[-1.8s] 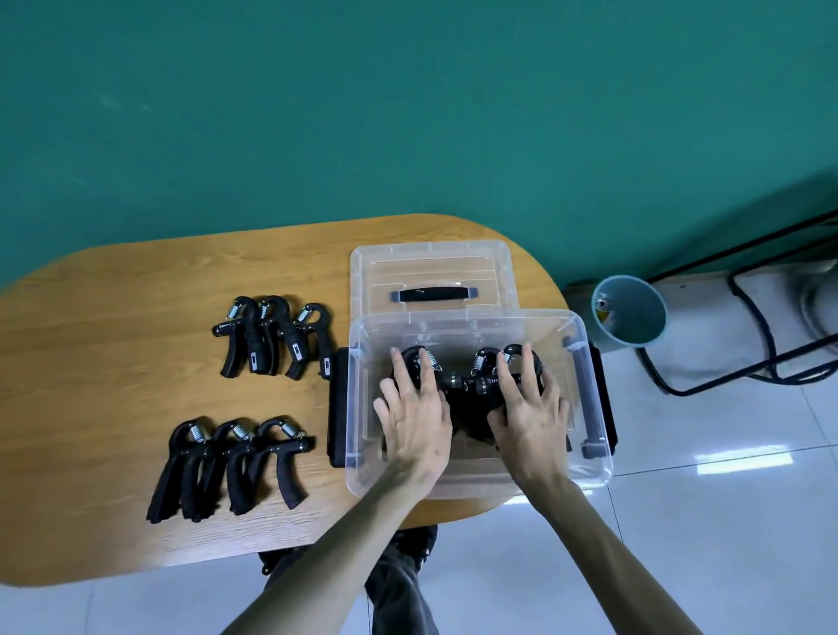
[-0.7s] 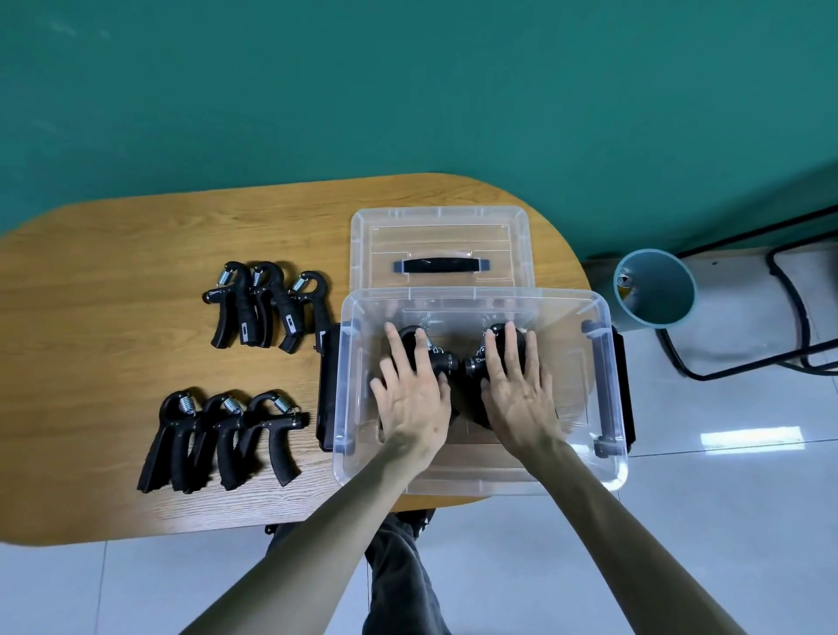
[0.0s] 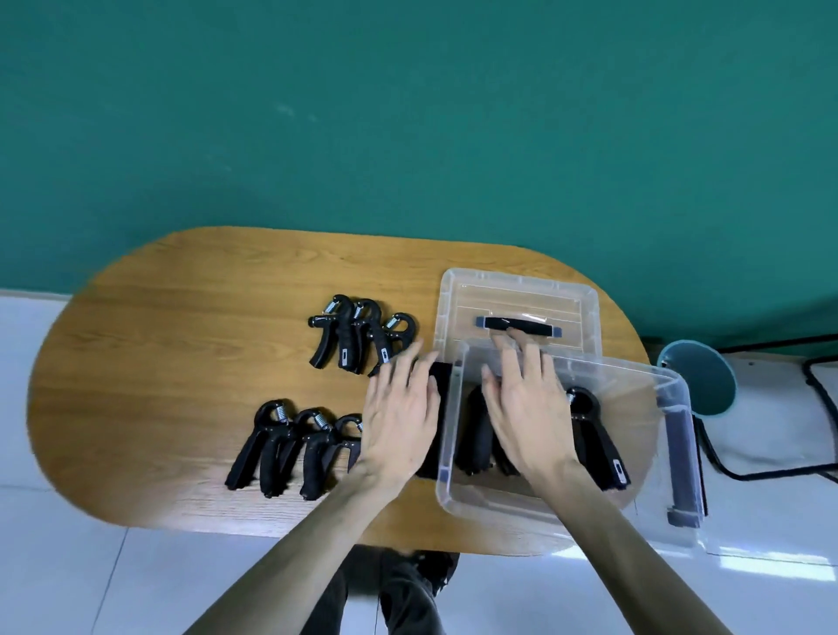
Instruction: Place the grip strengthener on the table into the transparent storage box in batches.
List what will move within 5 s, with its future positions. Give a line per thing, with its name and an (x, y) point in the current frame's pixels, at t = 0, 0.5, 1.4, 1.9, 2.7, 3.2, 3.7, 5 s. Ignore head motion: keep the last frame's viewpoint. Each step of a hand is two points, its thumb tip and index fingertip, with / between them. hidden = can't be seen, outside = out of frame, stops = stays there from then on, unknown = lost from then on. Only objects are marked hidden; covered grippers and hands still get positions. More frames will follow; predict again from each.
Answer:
black grip strengthener: (263, 441) (263, 441) (263, 441) (255, 424) (240, 390) (356, 367) (506, 399) (506, 416)
black grip strengthener with counter: (335, 329) (335, 329) (335, 329) (340, 335) (350, 348) (457, 350) (606, 410) (583, 428)
left hand: (427, 382)/(429, 353) (275, 397)/(272, 371) (277, 443)/(263, 406) unknown
right hand: (493, 370)/(502, 338) (337, 360)/(348, 329) (303, 341)/(318, 305) unknown

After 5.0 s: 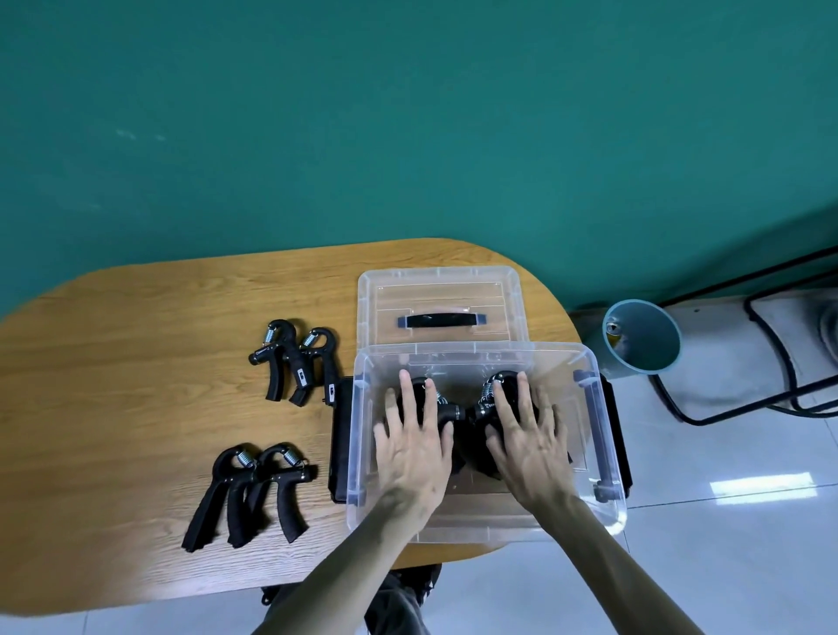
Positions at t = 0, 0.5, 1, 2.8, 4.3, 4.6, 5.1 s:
black grip strengthener: (228, 491) (228, 491) (228, 491) (219, 494) (418, 406) (426, 419) (425, 420)
black grip strengthener with counter: (280, 357) (280, 357) (280, 357) (273, 364) (522, 401) (527, 417) (522, 417)
left hand: (446, 419)/(423, 381) (380, 412)/(366, 377) (211, 452)/(201, 417) (242, 496)/(222, 454) (438, 402)/(422, 353) (444, 415)/(432, 369) (437, 422)/(429, 373)
right hand: (490, 431)/(500, 388) (425, 404)/(437, 372) (256, 413)/(257, 366) (255, 387)/(236, 339) (506, 433)/(502, 367) (513, 446)/(512, 386) (507, 438)/(508, 385)

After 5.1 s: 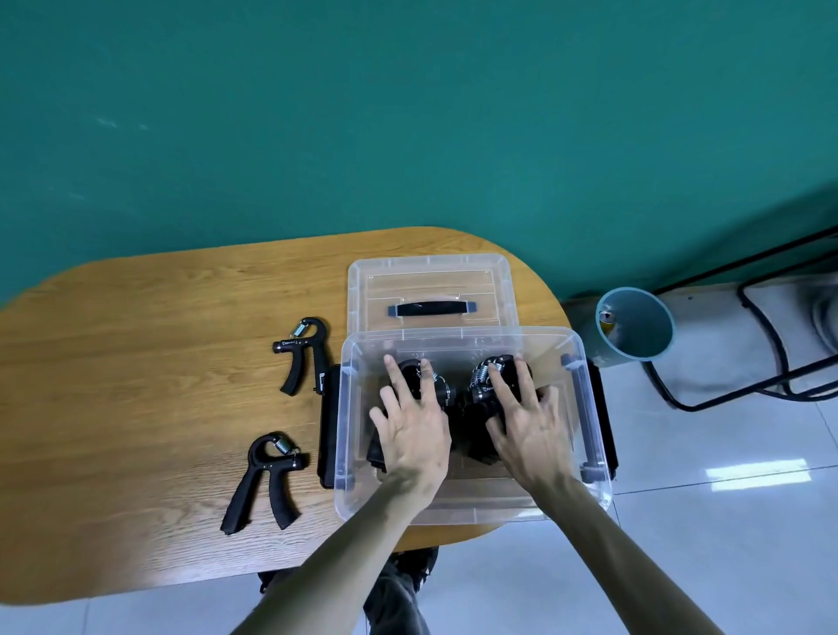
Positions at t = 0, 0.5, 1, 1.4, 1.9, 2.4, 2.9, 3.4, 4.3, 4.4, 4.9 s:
black grip strengthener: (414, 406) (415, 405) (381, 409) (381, 409) (381, 409) (381, 409) (381, 409) (381, 409) hidden hidden hidden
black grip strengthener: (266, 477) (266, 477) (266, 477) (266, 477) (266, 477) (252, 476) (238, 476) (128, 426) (386, 388) (402, 389) (417, 404)
black grip strengthener with counter: (306, 352) (306, 352) (306, 352) (306, 352) (306, 352) (296, 359) (286, 367) (220, 345) (495, 375) (515, 387) (526, 401)
left hand: (425, 407)/(418, 359) (440, 404)/(418, 361) (323, 388)/(310, 349) (229, 407)/(201, 368) (267, 456)/(243, 424) unknown
right hand: (496, 422)/(496, 370) (482, 410)/(491, 369) (354, 373)/(356, 333) (253, 377)/(246, 333) (264, 362)/(268, 330) unknown

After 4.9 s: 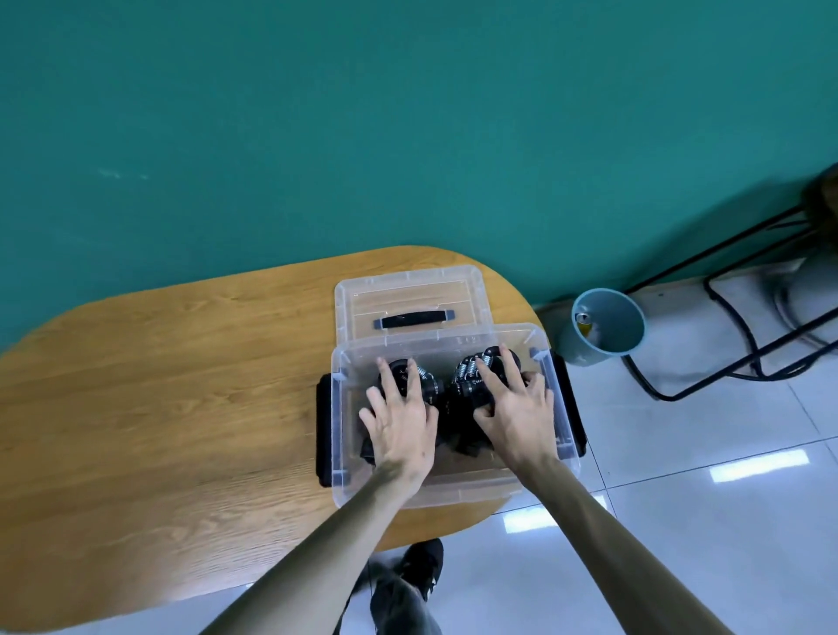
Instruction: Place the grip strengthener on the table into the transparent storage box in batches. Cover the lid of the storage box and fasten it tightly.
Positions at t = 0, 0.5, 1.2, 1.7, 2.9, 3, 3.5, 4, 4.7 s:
clear box lid with black handle: (414, 318) (414, 318) (414, 318) (414, 318) (414, 318) (413, 315) (409, 299) (406, 270) (419, 276)
left hand: (423, 404)/(405, 360) (424, 404)/(408, 361) (425, 394)/(403, 355) (404, 354)/(394, 332) unknown
right hand: (490, 417)/(482, 368) (483, 409)/(477, 366) (469, 401)/(474, 359) (456, 373)/(465, 352) unknown

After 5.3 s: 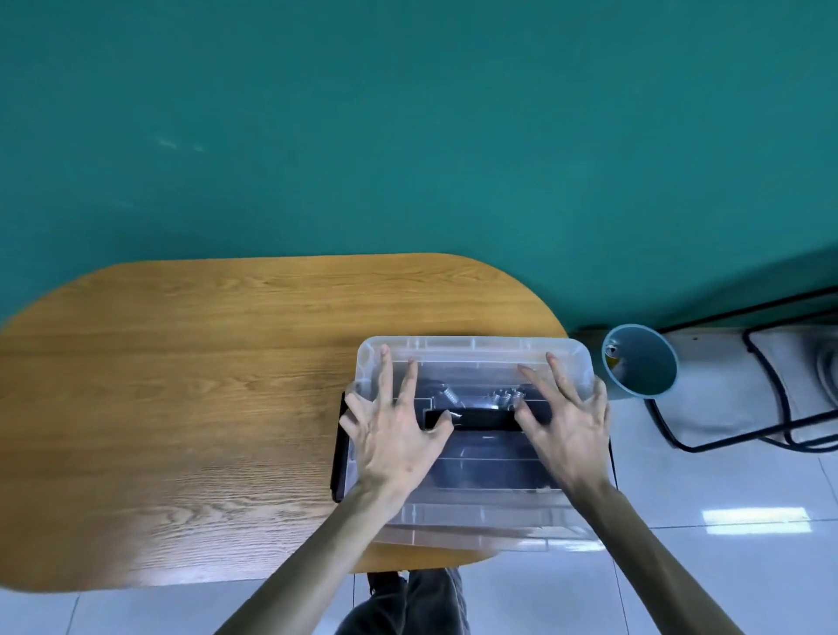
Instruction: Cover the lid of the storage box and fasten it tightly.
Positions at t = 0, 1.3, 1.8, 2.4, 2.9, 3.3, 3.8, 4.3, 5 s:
clear box lid with black handle: (474, 422) (475, 444) stops
left hand: (448, 411)/(412, 358) (456, 433)/(409, 382) (413, 440)/(373, 385) (412, 440)/(383, 383) (435, 451)/(400, 396) (440, 446)/(401, 396) (442, 445)/(401, 395) (439, 449)/(399, 398) (437, 466)/(400, 408)
right hand: (520, 400)/(524, 369) (525, 429)/(534, 389) (561, 444)/(586, 400) (572, 450)/(599, 404) (534, 460)/(573, 415) (532, 457)/(561, 411) (533, 458)/(555, 412) (528, 464)/(552, 416) (533, 476)/(556, 432)

